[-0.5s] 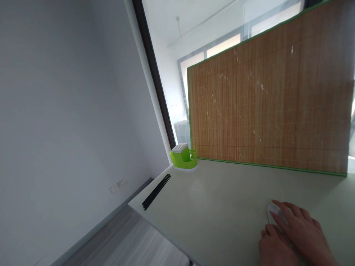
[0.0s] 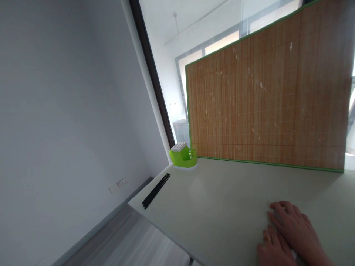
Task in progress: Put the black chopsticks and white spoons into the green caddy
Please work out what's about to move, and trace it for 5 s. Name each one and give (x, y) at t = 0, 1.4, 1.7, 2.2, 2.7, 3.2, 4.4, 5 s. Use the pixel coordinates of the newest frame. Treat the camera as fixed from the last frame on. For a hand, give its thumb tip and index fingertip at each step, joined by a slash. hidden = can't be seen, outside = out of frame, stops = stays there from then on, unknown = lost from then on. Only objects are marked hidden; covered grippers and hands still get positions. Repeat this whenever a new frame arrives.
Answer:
pair of black chopsticks: (156, 191) hidden (164, 192) (168, 193) (194, 203) (229, 217) (261, 214) (261, 214)
right hand: (272, 213)/(271, 208) (254, 226)/(261, 233) (255, 228)/(265, 237) (255, 227)/(263, 235) (256, 226)/(264, 235) (259, 222)/(262, 224) (255, 223)/(252, 222) unknown

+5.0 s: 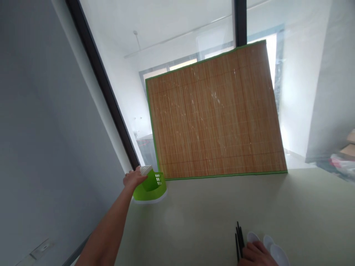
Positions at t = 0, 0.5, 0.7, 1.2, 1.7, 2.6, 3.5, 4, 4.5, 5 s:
green caddy: (149, 188) (159, 187) (178, 183) (231, 193) (237, 196) (234, 193) stops
pair of black chopsticks: (242, 244) (242, 244) (242, 244) (242, 244) (242, 244) (242, 244) (242, 244) (242, 244) (244, 253) (247, 263)
left hand: (147, 175)/(140, 168) (158, 172)/(153, 165) (177, 168)/(173, 162) (234, 172)/(226, 165) (253, 178)/(232, 168) unknown

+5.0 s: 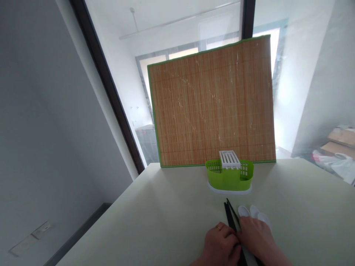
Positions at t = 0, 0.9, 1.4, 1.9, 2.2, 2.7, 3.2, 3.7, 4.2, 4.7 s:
pair of black chopsticks: (239, 224) (217, 203) (218, 212) (215, 213) (197, 166) (214, 157) (218, 162) stops
left hand: (240, 249)/(238, 245) (212, 202)/(211, 192) (221, 210)/(221, 211) (217, 213)/(218, 211) (200, 169)/(200, 165) (216, 155)/(215, 154) (218, 163)/(218, 160) (220, 179)/(217, 173) (221, 202)/(218, 204) (237, 235)/(234, 233)
right hand: (243, 225)/(244, 229) (218, 206)/(220, 210) (217, 219)/(214, 219) (216, 225)/(210, 224) (229, 213)/(222, 209) (245, 211)/(239, 206) (242, 212)/(235, 209) (240, 219)/(237, 222) (243, 223)/(235, 221) (241, 222)/(234, 221)

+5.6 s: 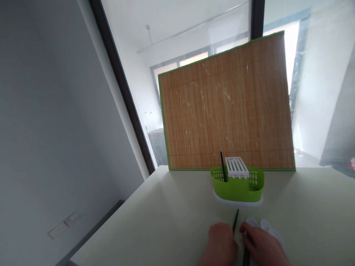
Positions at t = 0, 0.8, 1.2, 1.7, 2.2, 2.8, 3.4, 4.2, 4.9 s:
pair of black chopsticks: (234, 229) (227, 214) (229, 215) (212, 155) (217, 161) (222, 167) stops
pair of black chopsticks: (246, 253) (246, 253) (246, 253) (246, 253) (246, 253) (246, 253) (243, 248) (234, 236) (252, 230)
left hand: (229, 239)/(230, 237) (229, 218)/(232, 216) (229, 214)/(231, 211) (212, 152)/(211, 151) unknown
right hand: (247, 234)/(242, 235) (230, 234)/(231, 239) (230, 235)/(231, 240) (239, 227)/(236, 230) (240, 231)/(236, 235) (243, 227)/(240, 227) (249, 222)/(246, 220) (235, 229)/(233, 233) (243, 231)/(240, 232)

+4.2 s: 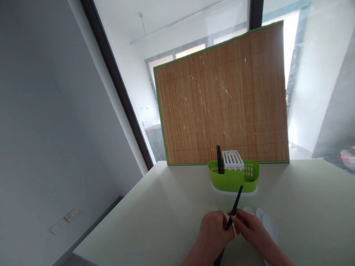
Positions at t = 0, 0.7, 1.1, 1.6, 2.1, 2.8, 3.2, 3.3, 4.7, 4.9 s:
pair of black chopsticks: (230, 221) (241, 216) (224, 213) (224, 215) (217, 198) (213, 156) (218, 160) stops
left hand: (230, 225)/(227, 228) (242, 226)/(243, 227) (229, 226)/(230, 224) (226, 218)/(226, 213) (215, 193)/(216, 190) (214, 153)/(212, 152) (218, 158)/(217, 159) (219, 158)/(217, 159) (226, 202)/(229, 197) (238, 211)/(241, 201)
right hand: (232, 217)/(230, 221) (239, 219)/(236, 220) (230, 235)/(225, 224) (229, 237)/(228, 242) (232, 232)/(226, 228) (233, 230)/(226, 229) (234, 232)/(227, 232) (234, 232)/(227, 232) (247, 204)/(245, 201) (248, 205)/(245, 199)

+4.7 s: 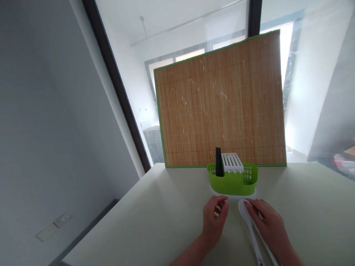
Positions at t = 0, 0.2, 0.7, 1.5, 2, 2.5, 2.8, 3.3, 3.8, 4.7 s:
white spoon: (249, 223) (247, 222) (238, 210) (213, 165) stops
white spoon: (260, 223) (260, 223) (260, 223) (260, 223) (260, 223) (260, 223) (255, 231) (255, 216) (253, 218) (214, 159)
left hand: (226, 205)/(228, 200) (238, 214)/(241, 204) (230, 194)/(232, 194) (209, 160)/(208, 161) (206, 166)/(204, 160) (223, 206)/(227, 201) (230, 213)/(233, 209) (231, 207)/(233, 201) (243, 208)/(241, 206) (207, 152)/(205, 155)
right hand: (247, 207)/(244, 204) (247, 209)/(244, 202) (253, 210)/(247, 201) (262, 202)/(259, 201) (259, 209)/(258, 213) (257, 219)/(258, 227) (250, 218)/(255, 224) (251, 204)/(250, 203) (250, 211)/(248, 207) (264, 212)/(263, 214)

